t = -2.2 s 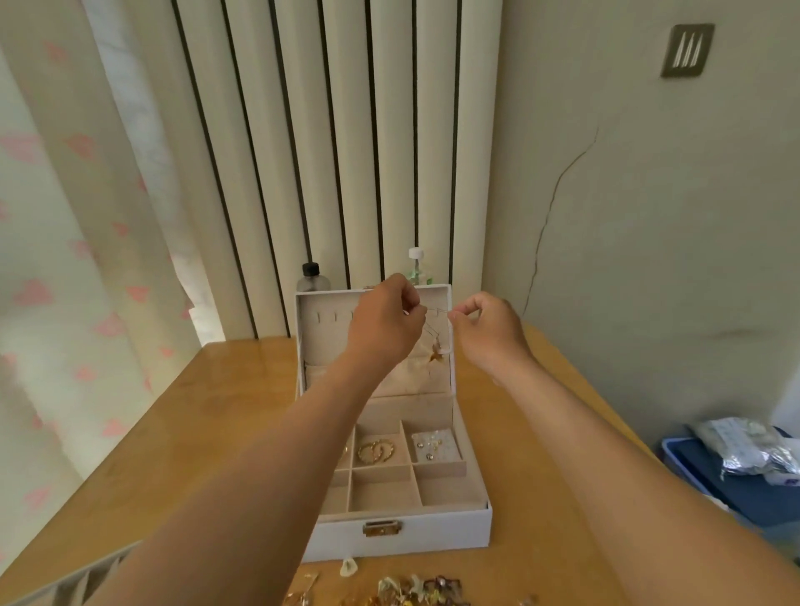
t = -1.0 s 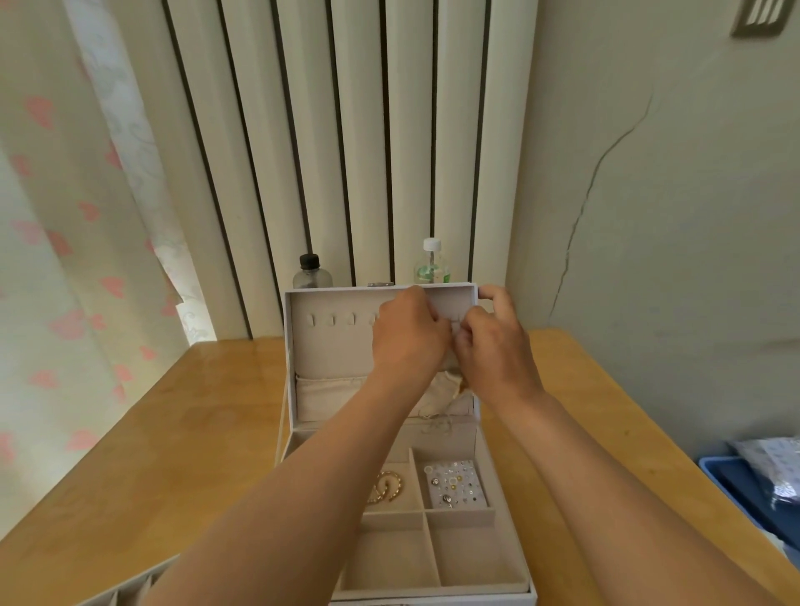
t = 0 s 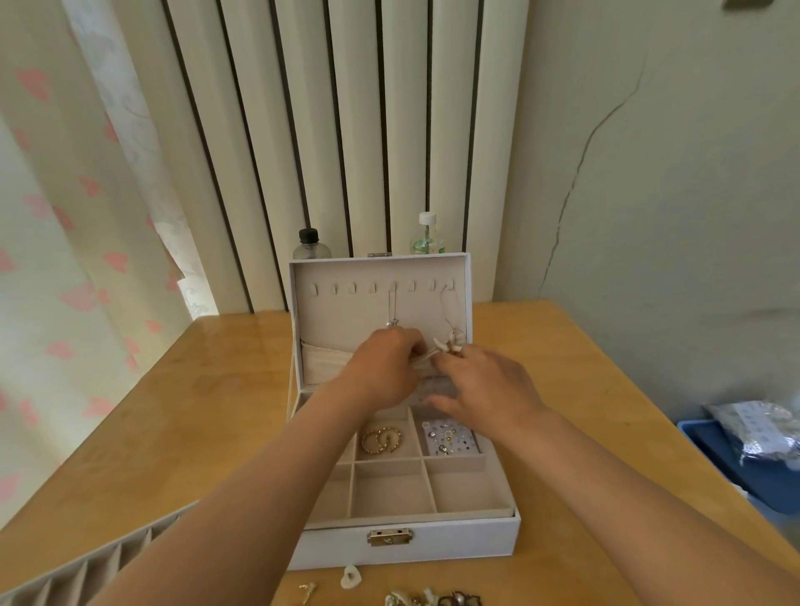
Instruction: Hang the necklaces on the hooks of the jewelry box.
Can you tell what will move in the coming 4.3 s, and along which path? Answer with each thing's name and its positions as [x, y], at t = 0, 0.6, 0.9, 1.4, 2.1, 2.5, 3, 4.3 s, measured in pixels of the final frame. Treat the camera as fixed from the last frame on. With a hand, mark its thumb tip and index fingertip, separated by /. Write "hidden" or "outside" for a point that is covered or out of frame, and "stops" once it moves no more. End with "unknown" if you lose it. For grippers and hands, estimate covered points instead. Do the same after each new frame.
thin chain necklace with gold and white pendant: [449, 329] [443, 320] [438, 309] [436, 320] [435, 318] [434, 313] [444, 314] [450, 307]
left hand: [404, 365]/[424, 354] [426, 367]/[417, 359] [405, 330]/[401, 343] [393, 321]/[386, 343] [422, 358]/[407, 367] [407, 328]/[397, 352] [411, 331]/[404, 351] [418, 353]/[431, 350]
right hand: [423, 388]/[431, 360] [433, 351]/[426, 344] [416, 340]/[430, 345] [448, 355]/[445, 353] [434, 346]/[435, 338] [429, 333]/[434, 334] [443, 355]/[440, 353] [455, 350]/[442, 339]

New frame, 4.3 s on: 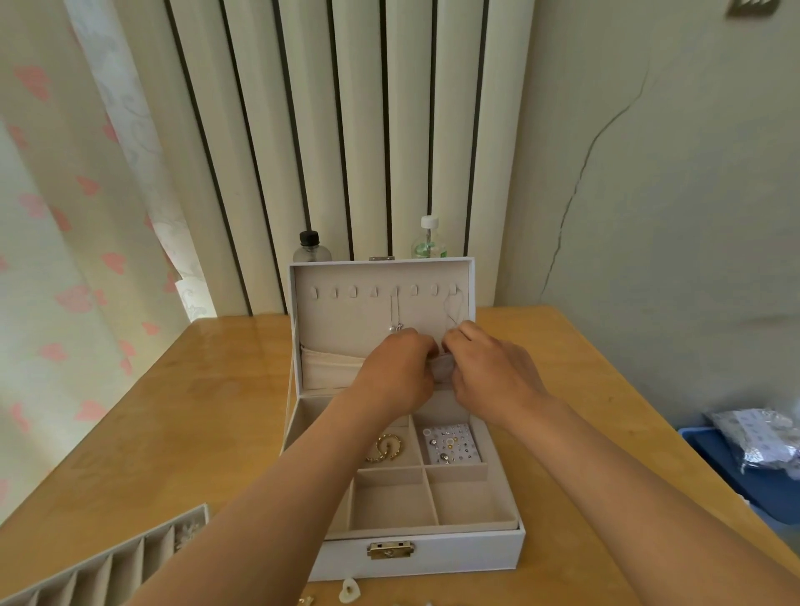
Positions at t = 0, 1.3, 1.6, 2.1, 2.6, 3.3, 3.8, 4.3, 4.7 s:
thin chain necklace with gold and white pendant: [452, 312] [452, 332] stops
left hand: [420, 359]/[433, 355] [356, 494]/[379, 479] outside outside outside outside outside outside outside
right hand: [457, 357]/[444, 345] [490, 475]/[462, 479] outside outside outside outside outside outside outside

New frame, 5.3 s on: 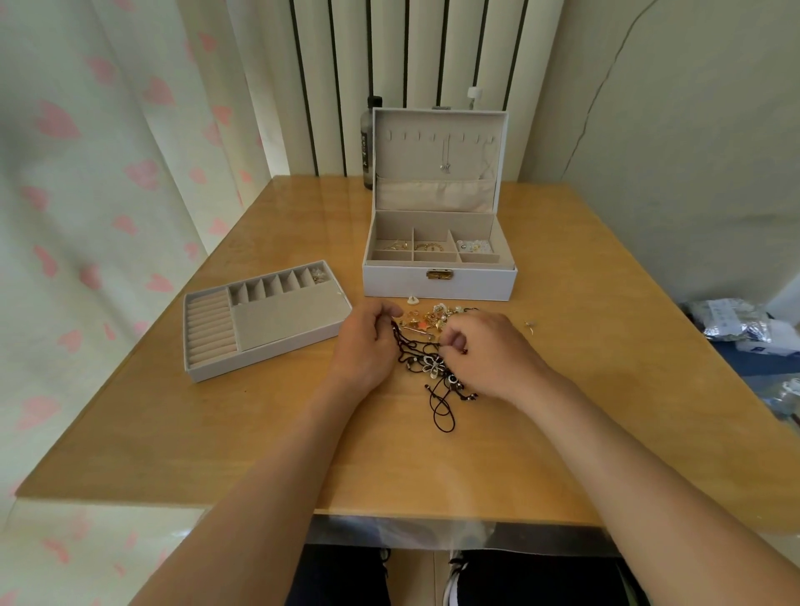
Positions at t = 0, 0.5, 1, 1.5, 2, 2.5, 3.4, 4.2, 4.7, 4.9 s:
black cord necklace with square silver pendant: [445, 386] [445, 386] [445, 386] [445, 386] [432, 357] [441, 349] [418, 310] [424, 309] [437, 312] [438, 319]
tangled black cord necklaces with flower and guitar pendants: [424, 356] [430, 357] [440, 339] [438, 322] [429, 318] [449, 305] [452, 311] [480, 298] [518, 294] [524, 300]
left hand: [383, 316]/[400, 313] [391, 323]/[406, 312] [417, 311]/[437, 290] [442, 260]/[456, 265] [445, 192]/[462, 196] [416, 244]/[426, 233] [399, 304]/[403, 309] [369, 317]/[367, 336] [353, 327]/[354, 343] [364, 315]/[357, 340]
right hand: [445, 344]/[444, 350] [456, 325]/[455, 346] [478, 212]/[462, 223] [536, 112]/[515, 112] [498, 246]/[466, 241] [450, 252]/[448, 279] [489, 249]/[477, 269] [532, 225]/[516, 243] [578, 215]/[557, 226] [570, 220]/[550, 234]

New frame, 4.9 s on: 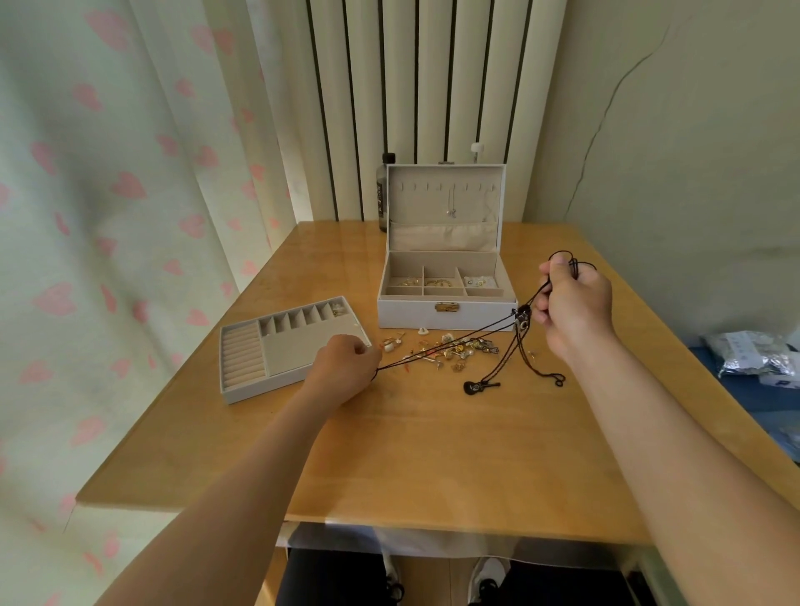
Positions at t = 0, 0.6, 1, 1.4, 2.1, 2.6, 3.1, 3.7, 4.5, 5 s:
black cord necklace with square silver pendant: [444, 346] [438, 335] [441, 381] [372, 370] [373, 370] [440, 353] [418, 350] [405, 363] [433, 401] [423, 372]
tangled black cord necklaces with flower and guitar pendants: [520, 329] [503, 328] [481, 342] [471, 348] [470, 354] [467, 348] [489, 343] [507, 341] [481, 360] [475, 367]
left hand: [377, 344]/[372, 367] [382, 353]/[376, 379] [397, 350]/[402, 346] [473, 346]/[459, 339] [470, 359]/[463, 344] [421, 356]/[433, 347] [352, 367]/[364, 385] [328, 384]/[333, 389] [477, 352]/[483, 353] [443, 332]/[453, 333]
right hand: [558, 258]/[540, 271] [549, 264]/[533, 279] [498, 270]/[487, 289] [476, 278]/[466, 295] [481, 286]/[473, 303] [503, 286]/[492, 302] [539, 280]/[525, 296] [558, 275]/[542, 288] [493, 286]/[485, 304] [473, 334]/[480, 349]

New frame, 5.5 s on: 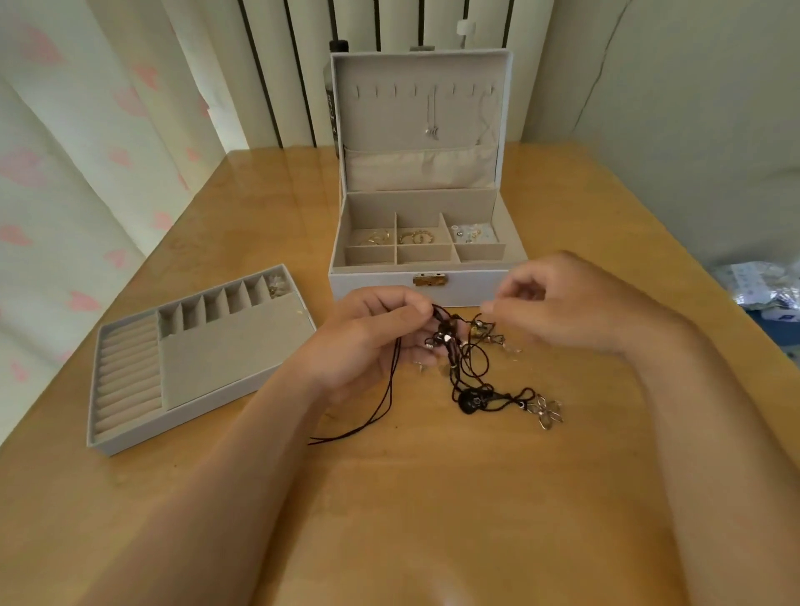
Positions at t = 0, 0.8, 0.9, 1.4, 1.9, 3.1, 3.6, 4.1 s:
black cord necklace with square silver pendant: [392, 375] [391, 374] [390, 372] [383, 357] [348, 352] [327, 362] [377, 401] [389, 379]
tangled black cord necklaces with flower and guitar pendants: [476, 381] [475, 383] [475, 382] [477, 383] [478, 382] [492, 416] stops
left hand: [433, 309]/[445, 323] [432, 337]/[429, 322] [426, 325]/[427, 318] [403, 285]/[416, 310] [339, 244]/[409, 297] [304, 272]/[353, 206] [288, 301]/[265, 122] [387, 421]/[408, 428]
right hand: [479, 309]/[495, 323] [471, 320]/[481, 322] [481, 318]/[478, 316] [496, 327]/[489, 334] [547, 285]/[501, 275] [450, 366]/[445, 375] [341, 287]/[345, 308] [384, 138]/[394, 184]

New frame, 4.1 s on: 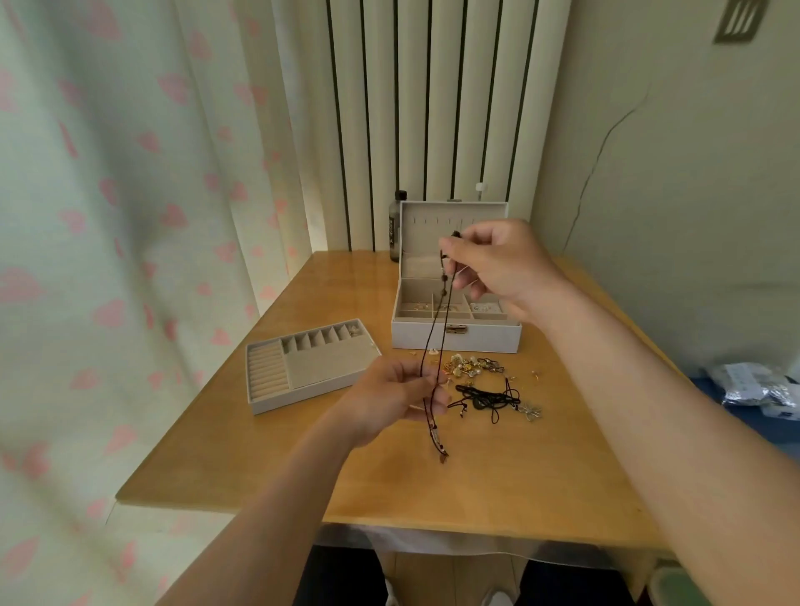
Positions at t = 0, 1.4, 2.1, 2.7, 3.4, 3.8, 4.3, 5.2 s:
black cord necklace with square silver pendant: [436, 346] [434, 343] [435, 343] [434, 334] [463, 321] [452, 342] [436, 322] [452, 327]
left hand: [431, 381]/[442, 385] [437, 272]/[447, 271] [437, 275]/[440, 280] [431, 236]/[429, 225] [440, 203]/[447, 187] [433, 209]/[446, 188] [431, 213]/[438, 199] [443, 224]/[444, 213]
right hand: [443, 243]/[445, 259] [464, 265]/[440, 259] [448, 239]/[436, 248] [462, 242]/[459, 251] [452, 218]/[452, 213] [459, 249]/[453, 242] [445, 248]/[452, 246] [451, 235]/[448, 236]

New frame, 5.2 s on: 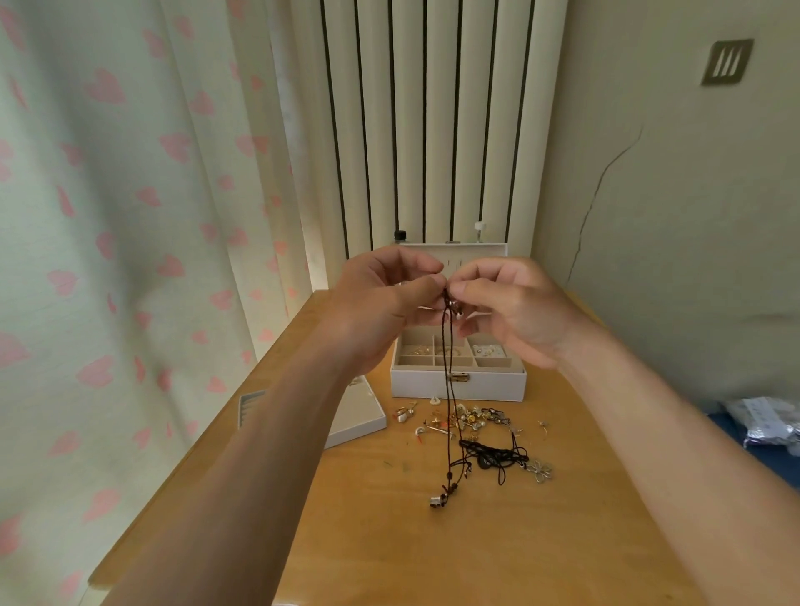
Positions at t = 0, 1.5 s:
left hand: [438, 284]/[439, 273] [433, 330]/[446, 323]
right hand: [446, 295]/[443, 296] [450, 309]/[457, 315]

